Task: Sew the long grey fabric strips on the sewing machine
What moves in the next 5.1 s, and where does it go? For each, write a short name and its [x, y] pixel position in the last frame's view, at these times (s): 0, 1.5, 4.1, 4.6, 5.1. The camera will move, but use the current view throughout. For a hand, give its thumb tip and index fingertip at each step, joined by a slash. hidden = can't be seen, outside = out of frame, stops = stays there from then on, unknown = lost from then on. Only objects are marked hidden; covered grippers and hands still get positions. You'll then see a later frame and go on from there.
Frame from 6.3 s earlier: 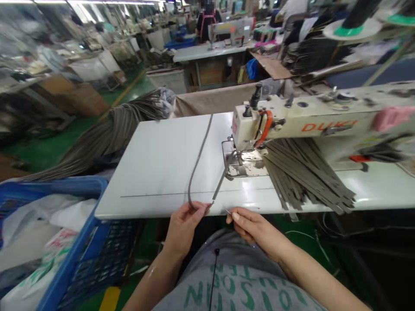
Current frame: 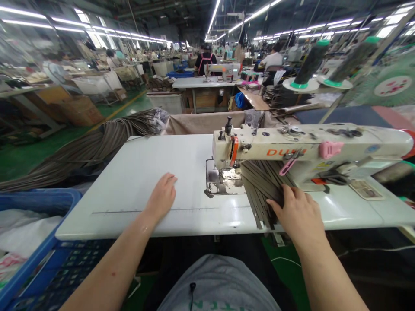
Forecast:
bunch of grey fabric strips: [261, 194] [272, 224] [243, 222] stops
left hand: [171, 187]/[177, 179] [212, 185]/[223, 184] unknown
right hand: [271, 196]/[283, 188] [261, 219]/[262, 227] [230, 227]/[234, 233] [230, 223]/[234, 231] [230, 222]/[234, 232]

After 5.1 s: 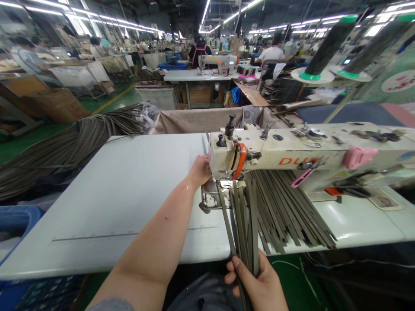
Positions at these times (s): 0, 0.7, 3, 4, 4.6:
short grey fabric strip: hidden [183, 155] [217, 224] [216, 221] [217, 220]
bunch of grey fabric strips: [245, 242] [247, 241] [255, 247] [247, 244] [248, 244]
left hand: [213, 168]/[217, 162] [203, 161]/[201, 162] [212, 258]/[220, 253] [211, 176]/[218, 170] [211, 171]/[218, 163]
right hand: [232, 252]/[236, 258] [234, 255]/[238, 260] [247, 272]/[246, 265] [236, 261]/[239, 258] [234, 253]/[238, 255]

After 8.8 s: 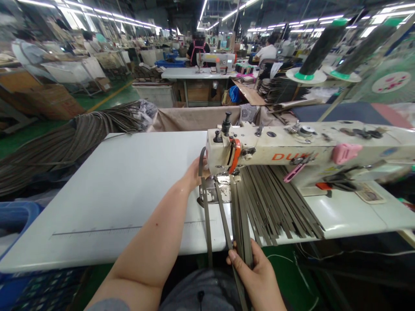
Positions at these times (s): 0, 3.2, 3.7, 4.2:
right hand: [229, 248]/[233, 248] [241, 251]/[240, 254] [241, 252]/[241, 261] [234, 255]/[232, 258]

